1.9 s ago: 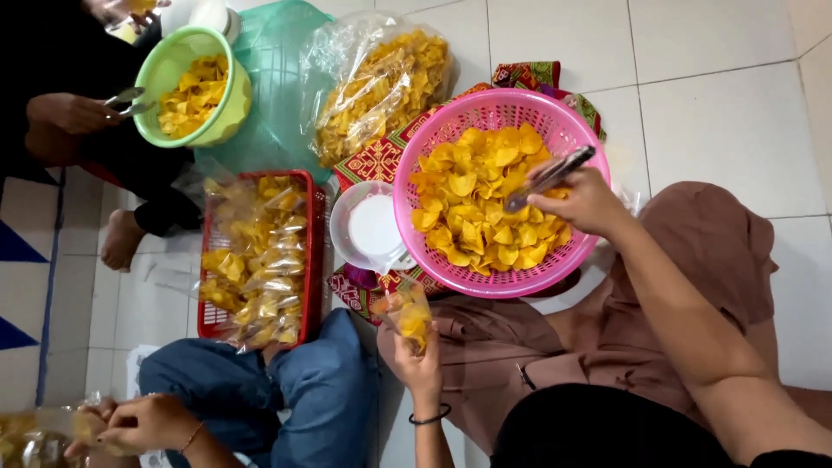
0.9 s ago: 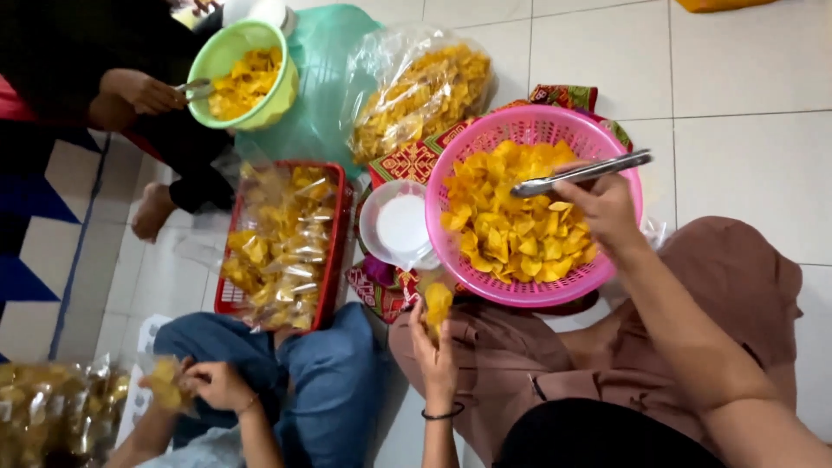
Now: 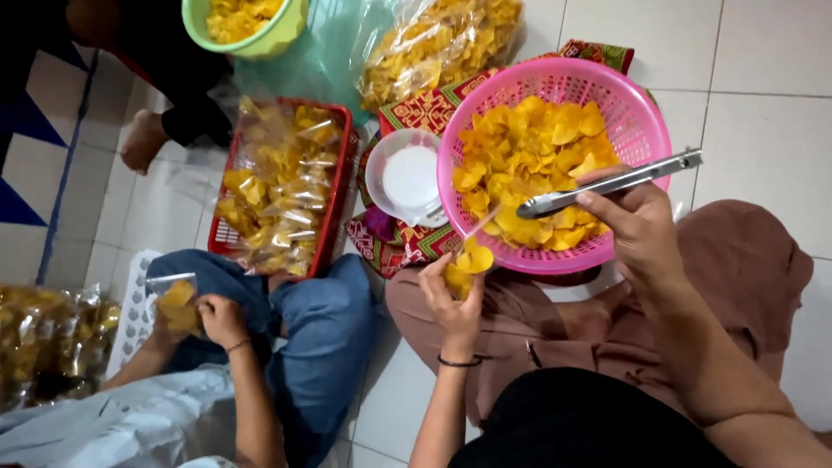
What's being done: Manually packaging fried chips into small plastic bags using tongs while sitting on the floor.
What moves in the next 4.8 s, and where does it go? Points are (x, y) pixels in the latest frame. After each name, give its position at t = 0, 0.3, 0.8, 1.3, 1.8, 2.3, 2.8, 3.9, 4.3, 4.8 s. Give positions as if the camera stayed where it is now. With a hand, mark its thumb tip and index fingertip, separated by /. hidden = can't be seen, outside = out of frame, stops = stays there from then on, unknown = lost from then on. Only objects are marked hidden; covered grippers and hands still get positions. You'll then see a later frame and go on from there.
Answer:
metal tongs: (611, 183) (589, 200) (648, 194) (656, 188) (677, 166) (581, 194) (567, 224) (656, 187) (668, 168) (707, 166)
small clear bag with chips: (468, 260) (477, 262) (516, 263) (518, 267) (477, 271) (449, 281) (449, 278) (438, 266) (441, 266) (455, 269)
left hand: (480, 272)/(449, 255) (491, 276)/(455, 256) (451, 279)/(483, 252) (479, 299)/(484, 282) (449, 298)/(448, 274) (419, 306)/(437, 281) (422, 305)/(426, 276) (414, 297)/(420, 273) (413, 296)/(421, 273) (428, 298)/(433, 272)
right hand: (585, 202)/(586, 178) (559, 231)/(561, 199) (624, 224)/(620, 188) (630, 215)/(626, 182) (638, 190)/(655, 145) (567, 219)/(568, 175) (556, 235)/(550, 204) (619, 205)/(635, 177) (634, 181)/(654, 158) (666, 173)/(683, 159)

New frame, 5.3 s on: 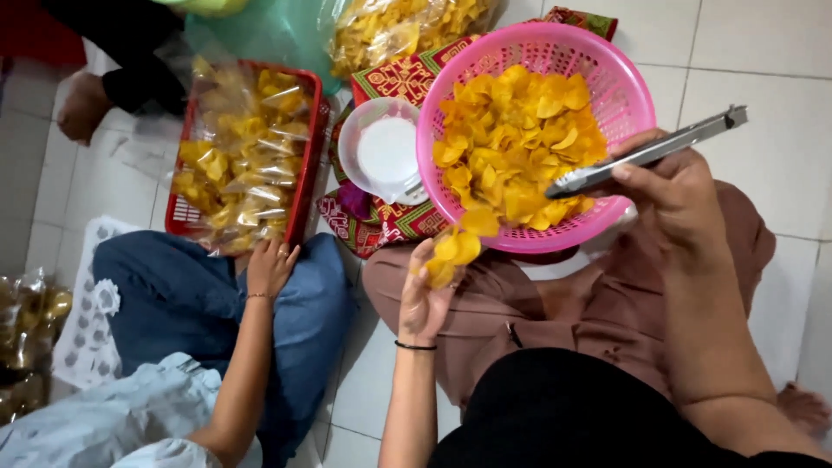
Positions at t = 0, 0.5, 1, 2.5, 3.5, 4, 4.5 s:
metal tongs: (646, 153) (624, 173) (710, 133) (605, 157) (608, 148) (563, 144) (592, 161)
small clear bag with chips: (460, 243) (495, 241) (444, 224) (390, 124) (390, 124) (390, 124) (393, 116)
left hand: (427, 271)/(431, 244) (453, 272)/(460, 244) (420, 262)/(446, 240) (430, 227)/(420, 219) (444, 222)/(407, 192) (448, 239)/(412, 197) (396, 159)/(371, 110)
right hand: (620, 175)/(621, 153) (592, 207)/(590, 170) (713, 148)/(717, 119) (574, 169)/(590, 146) (572, 165)/(603, 124) (526, 170)/(550, 110) (555, 188)/(565, 125)

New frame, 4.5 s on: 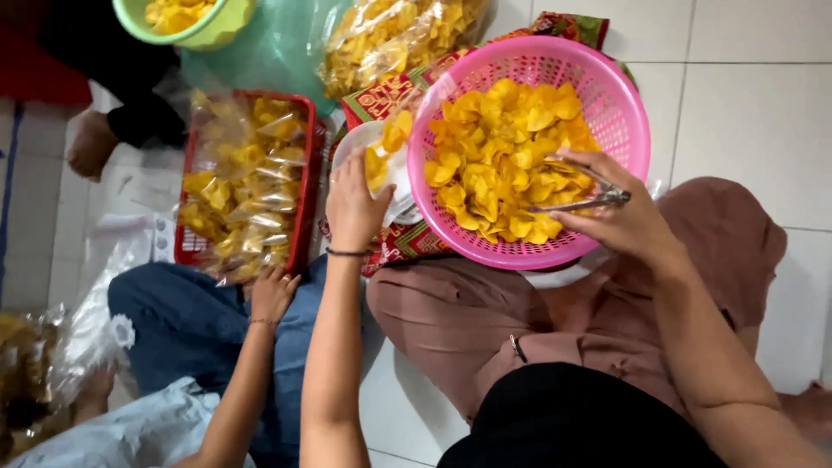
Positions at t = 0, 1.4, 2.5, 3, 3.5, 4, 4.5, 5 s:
metal tongs: (588, 190) (596, 144) (580, 218) (662, 150) (608, 171) (586, 195) (573, 189) (610, 176)
small clear bag with chips: (387, 147) (412, 270) (477, 265) (449, 260) (451, 263) (436, 275) (440, 276) (471, 279)
left hand: (392, 191)/(364, 146) (443, 286)/(415, 268) (483, 283)/(450, 250) (439, 280)/(442, 244) (466, 285)/(445, 251) (446, 286)/(423, 263) (449, 290)/(424, 268) (481, 296)/(459, 268)
right hand: (552, 218)/(557, 155) (574, 163)/(575, 137) (542, 244)/(538, 214) (622, 174)/(640, 136) (576, 200)/(588, 148) (553, 213)/(552, 166) (556, 218)/(556, 171) (576, 203)/(580, 168)

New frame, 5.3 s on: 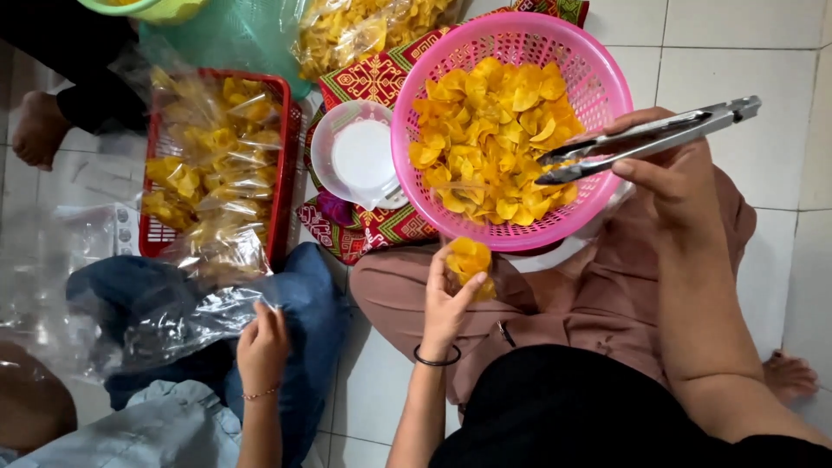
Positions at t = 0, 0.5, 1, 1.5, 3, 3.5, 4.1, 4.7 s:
metal tongs: (650, 139) (616, 204) (640, 134) (570, 154) (570, 171) (574, 163) (568, 164) (566, 167)
small clear bag with chips: (468, 257) (483, 263) (470, 258) (335, 151) (336, 133) (173, 150) (152, 203) (144, 190)
left hand: (482, 279)/(463, 244) (495, 287)/(476, 247) (478, 282)/(456, 244) (354, 164)/(324, 136) (300, 110)/(298, 108) (120, 156)/(117, 165) (117, 220)/(115, 222) (137, 198)/(139, 199)
right hand: (616, 179)/(616, 127) (570, 235)/(567, 181) (589, 171)/(613, 109) (532, 167)/(552, 132) (535, 183)/(554, 145) (541, 184)/(553, 143) stops

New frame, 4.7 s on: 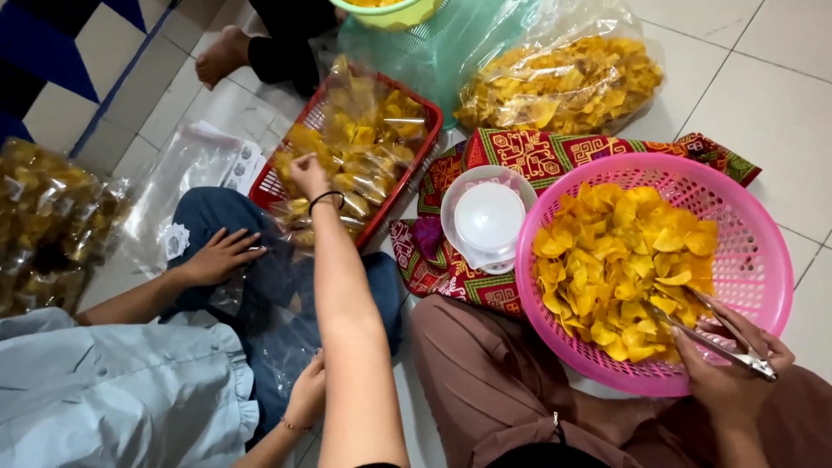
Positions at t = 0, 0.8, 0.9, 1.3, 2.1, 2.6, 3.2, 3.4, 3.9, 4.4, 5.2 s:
metal tongs: (715, 333) (714, 330) (718, 330) (747, 355) (682, 365) outside (775, 293) (779, 284) (789, 301) outside outside
small empty clear plastic bag: hidden hidden hidden hidden hidden hidden hidden hidden hidden outside (693, 343)
left hand: (302, 152)/(302, 153) (357, 147)/(347, 137) (394, 159)/(384, 144) (650, 353)/(593, 262) (654, 361)/(606, 269) (643, 378)/(639, 345) (625, 384)/(635, 351) (624, 384)/(633, 352) (626, 381)/(632, 349) (638, 386)/(638, 350) (629, 326)/(629, 267)
right hand: (677, 337)/(719, 307) (675, 335)/(711, 304) (676, 334)/(713, 301) (678, 362)/(731, 306) (738, 451)/(678, 348) outside (763, 305)/(788, 308) (776, 311)/(776, 311) (798, 327)/(787, 326) outside (787, 371)/(785, 341)

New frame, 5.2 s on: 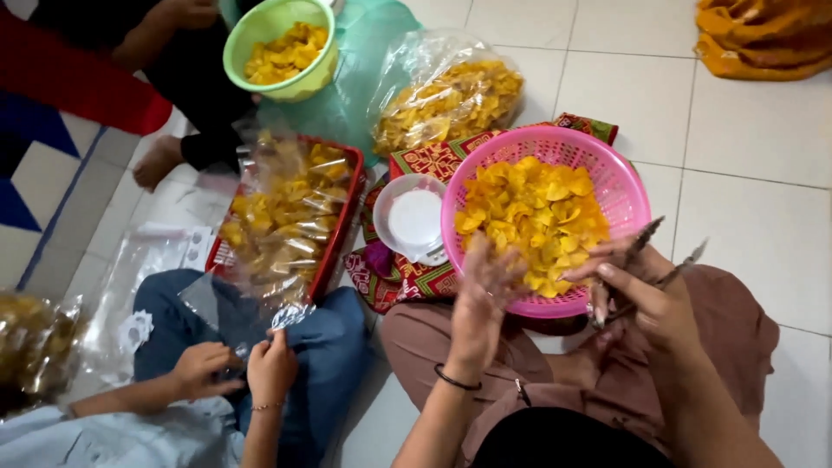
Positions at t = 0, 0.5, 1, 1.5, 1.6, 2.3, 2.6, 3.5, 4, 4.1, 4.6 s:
metal tongs: (647, 270) (622, 279) (591, 276) (566, 282) (557, 283) (548, 294) (538, 296) (536, 313) (543, 313) (538, 313) (568, 294)
small empty clear plastic bag: (539, 276) (521, 271) (525, 288) (530, 327) (533, 327) (524, 322) (525, 324) (519, 321) (528, 330) stops
left hand: (482, 278)/(484, 233) (448, 263)/(456, 250) (465, 275)/(476, 263) (519, 318)/(510, 318) (519, 319)/(513, 311) (530, 338)/(517, 306) (529, 330)/(517, 294) (511, 314)/(507, 310) (512, 328)/(505, 326) (515, 330)/(504, 330) (510, 336)/(495, 332)
right hand: (608, 273)/(597, 250) (596, 284)/(584, 278) (567, 288)/(567, 282) (551, 303)/(551, 310) (540, 308)/(544, 309) (532, 313)/(531, 298) (533, 323)/(539, 295) (540, 341)/(528, 304) (551, 336)/(539, 306) (545, 335)/(537, 312) (564, 309)/(549, 289)

